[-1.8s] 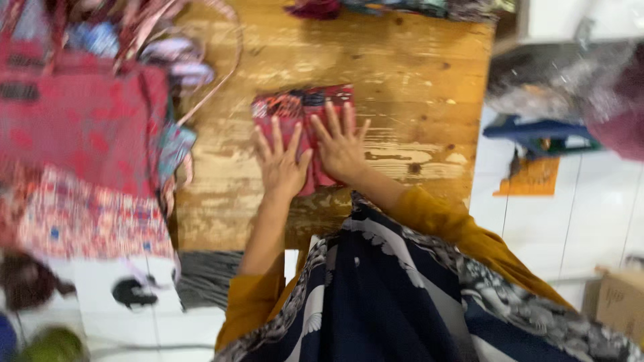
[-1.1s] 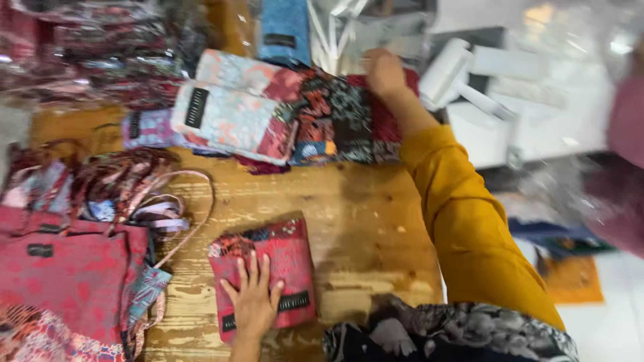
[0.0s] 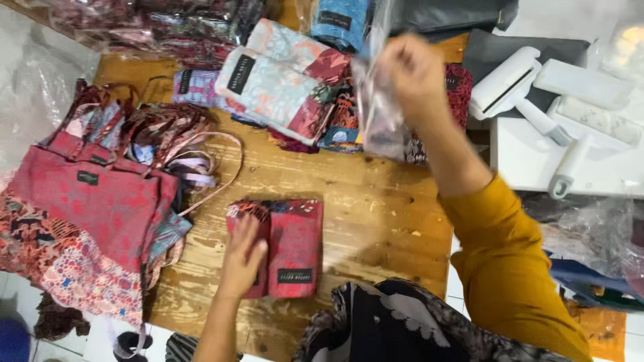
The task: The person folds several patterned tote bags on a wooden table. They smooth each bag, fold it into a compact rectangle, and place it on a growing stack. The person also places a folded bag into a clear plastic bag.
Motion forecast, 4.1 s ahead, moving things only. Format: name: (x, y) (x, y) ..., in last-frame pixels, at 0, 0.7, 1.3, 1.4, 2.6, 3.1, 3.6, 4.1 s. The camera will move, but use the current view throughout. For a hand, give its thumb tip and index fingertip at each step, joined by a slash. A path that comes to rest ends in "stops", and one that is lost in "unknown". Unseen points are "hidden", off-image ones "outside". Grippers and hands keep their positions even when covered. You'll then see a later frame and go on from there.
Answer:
clear plastic bag: (380, 101) (296, 211) (419, 183) (428, 172) (438, 124) (346, 197) (265, 289) (216, 343)
spare clear plastic bags: (376, 105) (291, 218) (276, 214) (280, 165) (286, 66) hidden hidden hidden
left hand: (263, 243)/(253, 219) (282, 220)/(281, 225) (256, 180)/(262, 162) (250, 135)/(253, 116) (348, 154)/(329, 127) (259, 195)/(266, 193) (190, 246)/(192, 241) outside/(218, 318)
right hand: (382, 64)/(385, 71) (288, 238)/(288, 230) (485, 153)/(475, 145) (493, 153)/(485, 139) (488, 129)/(488, 102) (454, 203)/(401, 195) (354, 268)/(354, 265) (242, 324)/(232, 308)

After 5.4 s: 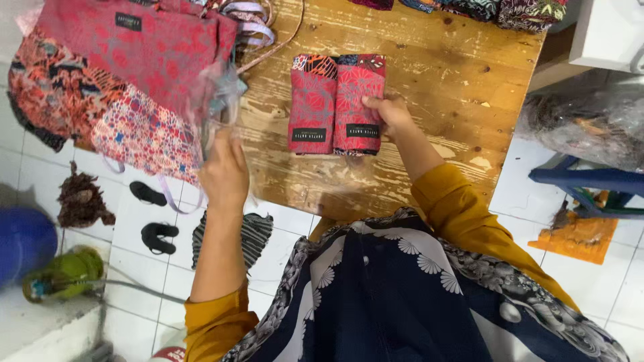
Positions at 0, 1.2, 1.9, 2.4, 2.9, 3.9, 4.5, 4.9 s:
folded red tote bag with dark patterned trim: (359, 105) (482, 209) (460, 180) (433, 166) (403, 169) (379, 141) (374, 157) (356, 155)
clear plastic bag: (219, 121) (489, 102) (462, 98) (413, 105) (398, 111) (398, 113) (387, 128) (370, 142)
left hand: (235, 143)/(231, 134) (450, 144)/(471, 128) (425, 153)/(469, 146) (371, 146)/(376, 155) (389, 162)/(373, 153) (436, 181)/(441, 174) (388, 176)/(392, 166) (440, 155)/(428, 133)
right hand: (364, 100)/(366, 97) (492, 210)/(484, 171) (462, 170)/(462, 145) (438, 164)/(436, 145) (416, 162)/(414, 146) (415, 172)/(412, 161) (407, 165)/(404, 154) (401, 171)/(396, 161)

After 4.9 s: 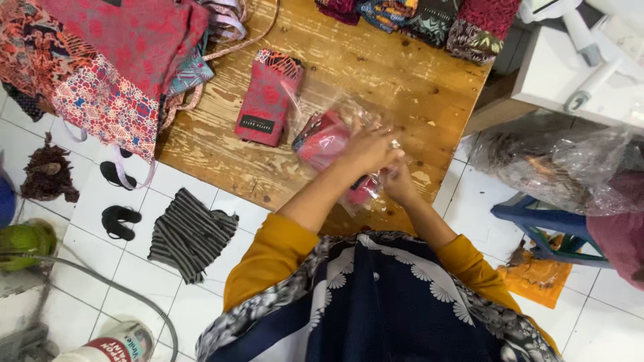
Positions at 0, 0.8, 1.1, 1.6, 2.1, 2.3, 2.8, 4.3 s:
folded red tote bag with dark patterned trim: (332, 151) (357, 142) (345, 127) (348, 142) (333, 139) (329, 142) (347, 136) (366, 129)
folded red tote bag with orange patterned trim: (269, 99) (269, 99) (269, 99) (269, 99) (269, 99) (269, 99) (269, 99) (272, 115)
clear plastic bag: (340, 136) (377, 134) (367, 125) (370, 133) (364, 142) (369, 134) (380, 131) (386, 132)
left hand: (404, 156)/(397, 135) (334, 154)/(348, 158) (342, 159)/(364, 162) (367, 98)/(372, 65) (401, 122)/(392, 114) (409, 111)/(410, 112) (344, 124)/(344, 111) (270, 136)/(263, 124)
right hand: (374, 173)/(370, 163) (392, 161)/(386, 149) (379, 141)/(377, 130) (377, 137)/(368, 131) (380, 138)/(377, 130) (385, 153)/(386, 134) (377, 134)/(375, 124) (282, 115)/(296, 104)

